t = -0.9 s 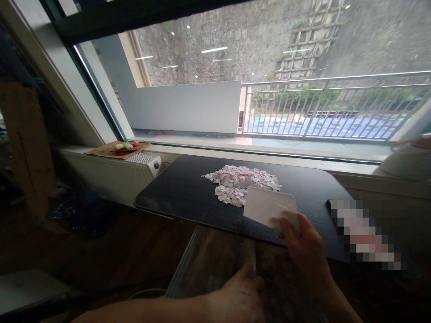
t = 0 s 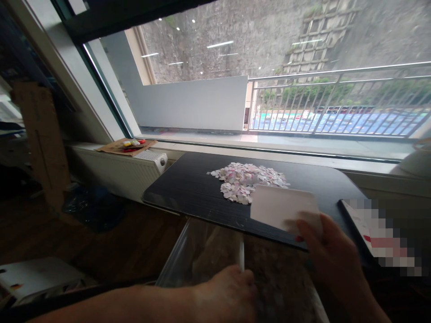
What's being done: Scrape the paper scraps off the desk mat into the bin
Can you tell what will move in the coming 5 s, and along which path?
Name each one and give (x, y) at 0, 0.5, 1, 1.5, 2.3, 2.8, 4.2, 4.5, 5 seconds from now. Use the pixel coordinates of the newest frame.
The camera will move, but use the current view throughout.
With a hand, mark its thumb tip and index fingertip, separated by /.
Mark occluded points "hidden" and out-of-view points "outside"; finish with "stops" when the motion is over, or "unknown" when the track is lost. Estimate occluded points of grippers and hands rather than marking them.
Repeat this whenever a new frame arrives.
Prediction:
white plastic scraper: (284, 209) (278, 193) (276, 200) (284, 201) (288, 200) (291, 204) (285, 201) (281, 200) (287, 203)
clear plastic bin: (205, 265) (189, 264) (189, 265) (190, 264) (190, 264) (189, 263) (195, 266) (217, 270) (225, 271)
left hand: (245, 317)/(238, 315) (230, 299)/(222, 299) (232, 305)/(222, 303) (233, 304)/(223, 303) (234, 306)/(225, 304) (234, 307)/(225, 303) (240, 313)/(231, 309) outside/(254, 319) outside
right hand: (298, 219)/(297, 217) (289, 200)/(287, 198) (290, 207)/(289, 204) (297, 210)/(296, 207) (298, 207)/(297, 204) (303, 213)/(302, 208) (298, 211)/(297, 205) (295, 209)/(293, 203) (301, 214)/(299, 210)

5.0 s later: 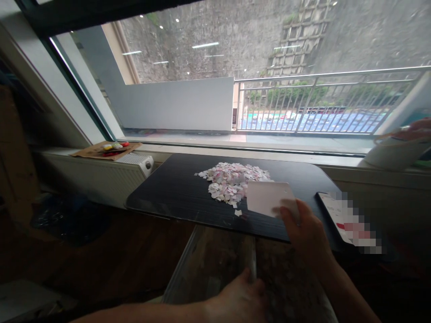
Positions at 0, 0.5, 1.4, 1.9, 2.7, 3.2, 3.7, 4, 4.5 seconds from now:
white plastic scraper: (271, 199) (264, 210) (267, 199) (278, 210) (284, 216) (281, 216) (272, 203) (267, 206) (267, 210)
clear plastic bin: (215, 271) (216, 270) (215, 271) (187, 267) stops
left hand: outside/(252, 319) outside/(253, 322) outside/(252, 322) (229, 302)/(222, 304) (228, 297)/(221, 302) (228, 297)/(221, 302) (227, 299)/(221, 302) stops
right hand: (283, 209)/(282, 205) (276, 216)/(273, 212) (280, 206)/(279, 202) (291, 214)/(288, 211) (299, 219)/(295, 216) (295, 218)/(291, 215) (283, 208)/(282, 207) (277, 210)/(276, 207) (279, 213)/(276, 211)

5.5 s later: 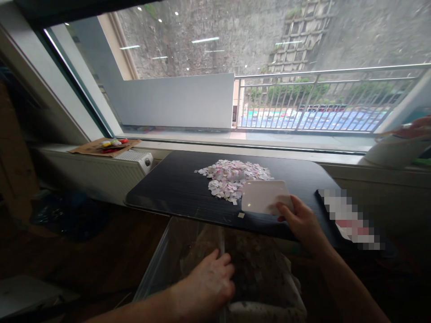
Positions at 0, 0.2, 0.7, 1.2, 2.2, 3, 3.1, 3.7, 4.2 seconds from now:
white plastic scraper: (265, 197) (265, 204) (266, 205) (277, 203) (271, 201) (275, 192) (265, 188) (264, 196) (265, 198)
clear plastic bin: (185, 263) (185, 262) (184, 262) (185, 264) (186, 264) (187, 264) (190, 265) (213, 265) (215, 266)
left hand: (228, 294)/(221, 297) (228, 293)/(221, 296) (227, 294)/(221, 297) (227, 295)/(221, 296) (228, 296)/(221, 299) (230, 297)/(222, 299) (233, 302)/(225, 301) (254, 310)/(247, 308) (254, 309)/(245, 309)
right hand: (277, 203)/(276, 202) (276, 206)/(273, 203) (277, 207)/(273, 205) (290, 208)/(287, 205) (283, 207)/(282, 205) (283, 197)/(283, 197) (274, 193)/(274, 193) (275, 200)/(274, 197) (275, 206)/(276, 204)

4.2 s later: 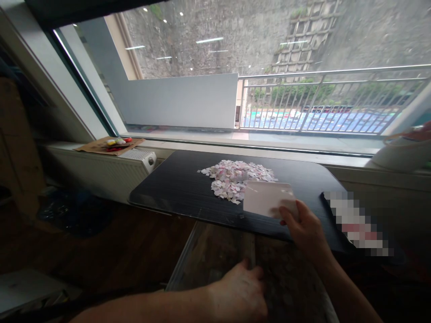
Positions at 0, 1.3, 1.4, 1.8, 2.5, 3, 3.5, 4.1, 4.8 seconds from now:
white plastic scraper: (269, 199) (265, 212) (266, 209) (262, 194) (288, 204) (288, 210) (277, 191) (263, 190) (270, 196)
clear plastic bin: (217, 266) (217, 265) (217, 265) (216, 265) (201, 264) (198, 262) (206, 263) stops
left hand: (256, 311)/(247, 311) (254, 313)/(250, 312) (254, 314)/(250, 312) (257, 312)/(248, 311) (240, 294)/(236, 299) (240, 294)/(234, 297) (249, 306)/(240, 304) (253, 307)/(245, 302) (252, 308)/(245, 303)
right hand: (279, 207)/(281, 206) (277, 217)/(276, 213) (280, 214)/(279, 212) (273, 200)/(273, 198) (302, 211)/(301, 208) (305, 215)/(302, 213) (287, 197)/(286, 194) (271, 197)/(271, 192) (281, 203)/(280, 198)

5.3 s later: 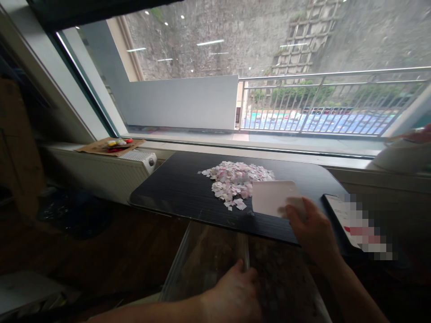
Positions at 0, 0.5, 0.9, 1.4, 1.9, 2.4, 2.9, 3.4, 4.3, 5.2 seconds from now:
white plastic scraper: (276, 199) (266, 205) (280, 204) (271, 213) (278, 210) (276, 202) (276, 200) (274, 203) (293, 212) (271, 201)
left hand: (254, 315)/(245, 312) (256, 317)/(249, 313) (255, 316)/(248, 314) (256, 316)/(251, 313) (256, 315)/(250, 315) (255, 315)/(250, 313) (251, 311)/(244, 309) (247, 308)/(241, 307) (243, 302)/(237, 302) (243, 305)/(237, 304)
right hand: (286, 206)/(286, 202) (278, 210)/(277, 208) (290, 210)/(290, 209) (285, 218)/(285, 216) (288, 218)/(288, 216) (286, 210)/(287, 209) (287, 208)/(286, 205) (287, 210)/(287, 207) (309, 220)/(308, 216) (285, 207)/(283, 206)

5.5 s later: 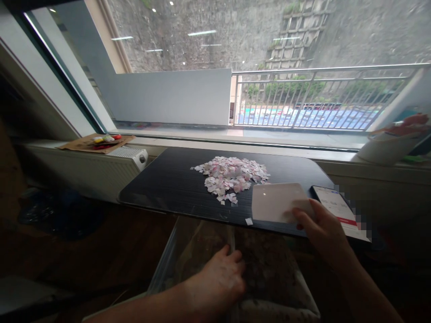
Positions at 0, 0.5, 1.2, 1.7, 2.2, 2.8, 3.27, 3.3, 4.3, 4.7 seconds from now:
white plastic scraper: (279, 203) (273, 206) (257, 195) (257, 188) (259, 196) (254, 190) (250, 192) (249, 191) (258, 199) (258, 196)
clear plastic bin: (197, 262) (195, 262) (201, 261) (206, 262) stops
left hand: (235, 291)/(230, 295) (236, 293)/(231, 295) (243, 299)/(236, 298) (249, 303)/(242, 300) (249, 303)/(242, 299) (249, 303)/(242, 300) (248, 303)/(241, 301) stops
right hand: (292, 207)/(290, 206) (285, 207)/(282, 206) (268, 201)/(267, 198) (266, 195)/(266, 190) (270, 203)/(270, 199) (263, 198)/(263, 193) (262, 198)/(261, 194) (262, 198)/(261, 194) (269, 205)/(268, 201) (268, 203)/(268, 199)

